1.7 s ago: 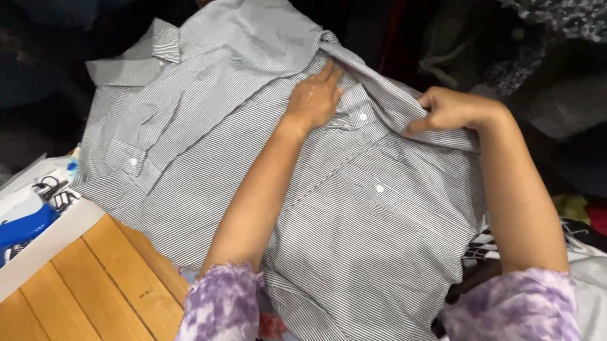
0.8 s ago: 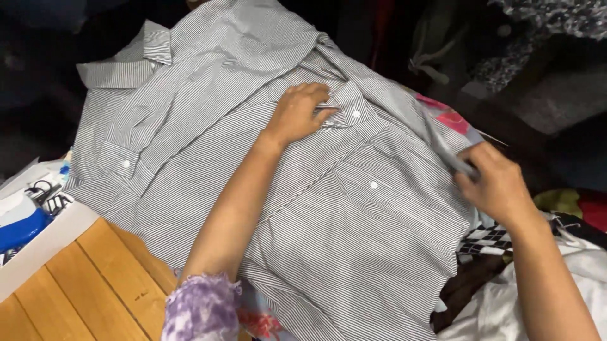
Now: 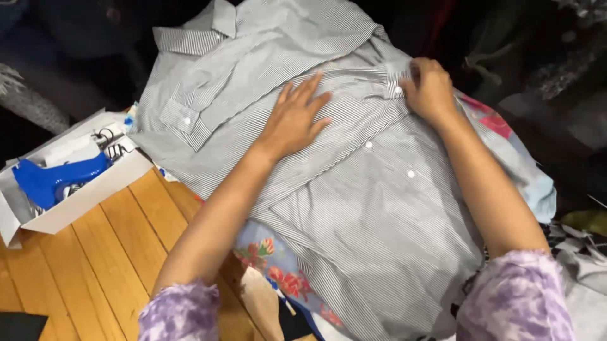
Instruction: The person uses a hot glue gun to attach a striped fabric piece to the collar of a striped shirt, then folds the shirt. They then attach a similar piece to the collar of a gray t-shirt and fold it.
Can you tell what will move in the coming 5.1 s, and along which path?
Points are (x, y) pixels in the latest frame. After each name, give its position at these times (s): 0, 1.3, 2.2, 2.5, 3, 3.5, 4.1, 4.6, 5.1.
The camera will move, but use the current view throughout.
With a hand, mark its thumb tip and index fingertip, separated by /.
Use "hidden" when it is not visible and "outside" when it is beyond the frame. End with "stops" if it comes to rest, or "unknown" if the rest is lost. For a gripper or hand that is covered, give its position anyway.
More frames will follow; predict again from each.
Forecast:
gray striped button-up shirt: (327, 156) (322, 172) (316, 160) (328, 159) (330, 148) (327, 146) (316, 138) (305, 147) (316, 153)
left hand: (330, 121)/(332, 94) (347, 314)/(354, 297) (195, 113)/(192, 106) (164, 91)/(150, 85) (153, 56)/(153, 57) (157, 80)/(154, 71) (205, 78)/(188, 59) (195, 105)/(180, 86) (189, 136)/(198, 108)
right hand: (403, 79)/(412, 64) (458, 153)/(484, 155) (280, 54)/(293, 51) (327, 25)/(344, 15) (358, 2)/outside (311, 19)/(316, 9) (218, 41)/(237, 22) (235, 59)/(241, 46) (329, 90)/(335, 71)

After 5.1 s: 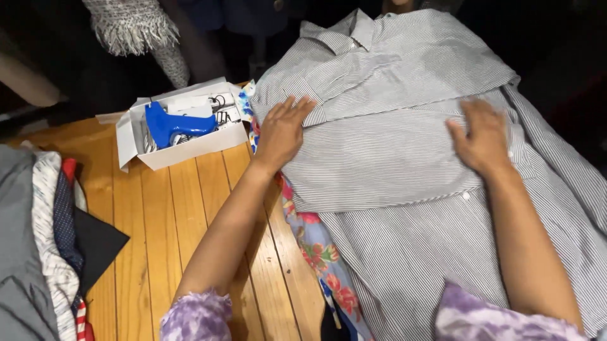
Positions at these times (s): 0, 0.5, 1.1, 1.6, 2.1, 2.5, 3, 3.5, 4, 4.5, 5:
gray striped button-up shirt: (436, 185) (435, 186) (304, 140) stops
gray t-shirt with white crest: (19, 246) (19, 246) (19, 246) (19, 246) (19, 246) outside outside outside outside outside outside
left hand: (296, 124)/(314, 102) (327, 151)/(319, 115) (180, 172)/(171, 143) outside outside outside outside outside outside outside outside
right hand: (446, 122)/(457, 105) (493, 127)/(523, 115) (287, 138)/(296, 113) (30, 253)/(19, 227) outside outside outside (4, 189)/outside outside/(12, 182) outside/(0, 243) outside

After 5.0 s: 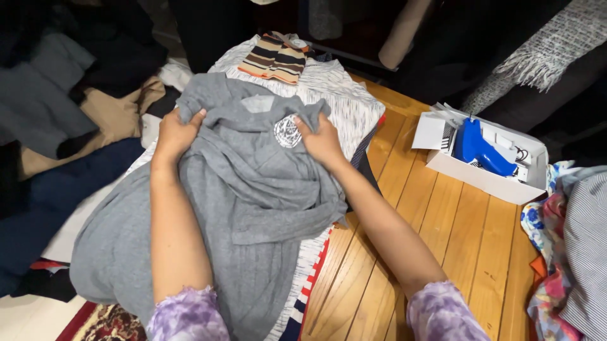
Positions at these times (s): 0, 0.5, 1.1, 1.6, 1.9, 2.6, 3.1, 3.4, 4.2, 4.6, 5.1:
gray t-shirt with white crest: (228, 204) (231, 219) (356, 271) (371, 266) (371, 271) (405, 271) (406, 264) (452, 234) (427, 277) (437, 292) (419, 284)
left hand: (203, 109)/(195, 111) (218, 130)/(212, 123) (377, 179)/(379, 146) (379, 168)/(387, 139) (366, 213)/(347, 183) (389, 195)/(368, 193) (375, 179)/(367, 171) (375, 181)/(377, 160) (383, 198)/(381, 191) (418, 248)/(440, 238) (377, 207)/(384, 187)
right hand: (291, 119)/(301, 119) (330, 153)/(334, 127) (520, 235)/(518, 215) (513, 235)/(528, 219) outside/(439, 307) (527, 261)/(519, 240) (463, 302)/(464, 290) (533, 271)/(529, 266) (560, 243)/(556, 231) (491, 290)/(481, 273) (488, 289)/(481, 275)

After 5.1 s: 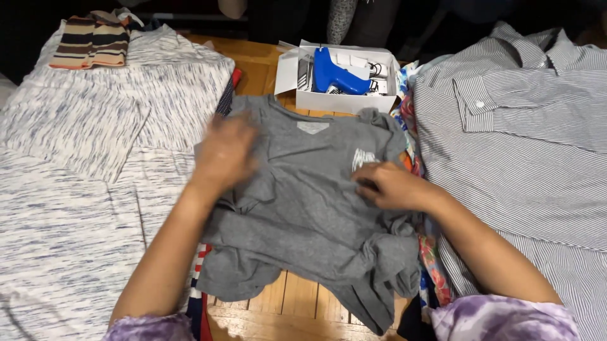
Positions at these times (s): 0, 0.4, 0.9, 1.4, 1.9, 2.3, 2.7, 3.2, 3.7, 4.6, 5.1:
gray t-shirt with white crest: (308, 213) (310, 227) (311, 223) (309, 211) (310, 219) (305, 223) (308, 222) (310, 214) stops
blue tagging gun: (337, 75) (337, 75) (337, 75) (337, 75) (337, 75) (337, 75) (337, 75) (337, 75) (332, 73) (356, 106) (367, 145)
left hand: (250, 158)/(251, 137) (286, 210)/(275, 202) (270, 151)/(252, 138) (214, 111)/(205, 90) (284, 160)/(276, 159) (270, 156)/(268, 127) (266, 133)/(251, 104) (254, 115)/(243, 109) (275, 134)/(274, 126) (274, 131)/(276, 122) (285, 116)/(284, 113)
right hand: (358, 194)/(353, 185) (365, 237)/(366, 239) (369, 143)/(386, 136) (405, 119)/(414, 108) (344, 178)/(348, 164) (359, 158)/(361, 144) (365, 154)/(370, 145) (378, 136)/(379, 127) (349, 92)/(348, 73) (366, 129)/(370, 97) (366, 157)/(371, 128)

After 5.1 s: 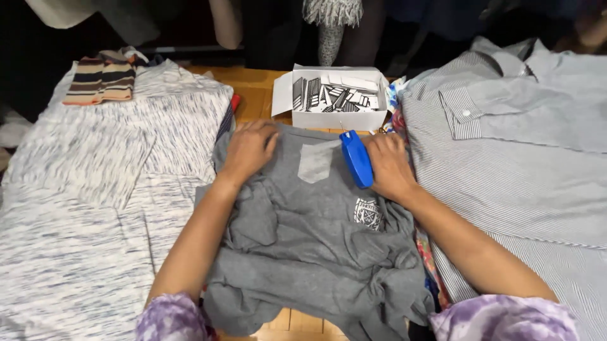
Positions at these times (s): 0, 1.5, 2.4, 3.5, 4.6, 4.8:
blue tagging gun: (358, 159) (387, 148) (367, 164) (369, 166) (360, 154) (359, 158)
black-and-white striped tag: hidden (318, 148) (321, 151) (345, 160) (335, 151) (338, 155)
left hand: (278, 136)/(278, 133) (311, 165)/(305, 160) (320, 154)/(323, 139) (319, 146)/(324, 141) (310, 148)/(308, 142) (310, 146)/(311, 138)
right hand: (359, 170)/(361, 143) (367, 149)/(376, 142) (346, 158)/(345, 163) (352, 159)/(357, 155) (341, 144)/(349, 147) (344, 148)/(349, 149)

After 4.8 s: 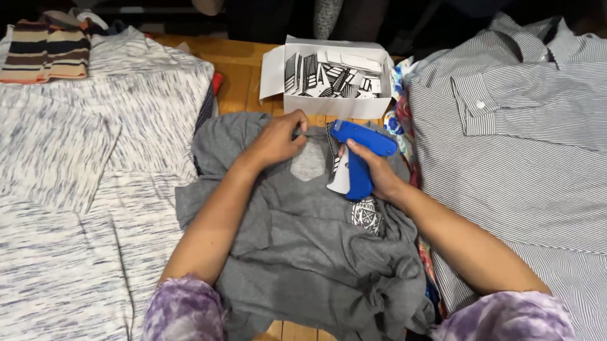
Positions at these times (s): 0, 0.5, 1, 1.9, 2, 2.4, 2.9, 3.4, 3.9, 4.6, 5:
blue tagging gun: (359, 153) (358, 156) (357, 158) (359, 160) (360, 159) (362, 162) (361, 165) (367, 165) (367, 160) (373, 157) (369, 150)
black-and-white striped tag: (335, 148) (332, 150) (332, 155) (331, 157) (332, 156) (334, 158) (328, 168) (333, 170) (329, 159) (320, 139) (329, 142)
left hand: (305, 137)/(305, 128) (304, 135)/(312, 118) (307, 129)/(314, 114) (313, 134)/(318, 117) (315, 134)/(319, 118) (319, 142)/(323, 126) (323, 151)/(325, 135) (329, 150)/(329, 135) (329, 137)/(331, 131) (303, 122)/(303, 121) (281, 136)/(269, 108)
right hand: (343, 142)/(347, 139) (339, 146)/(344, 142) (338, 146)/(344, 143) (341, 149)/(339, 145) (344, 149)/(335, 150) (346, 152)/(335, 163) (345, 153)/(334, 170) (355, 151)/(346, 174) (355, 147)/(350, 168) (355, 145)/(354, 164) (341, 134)/(347, 134)

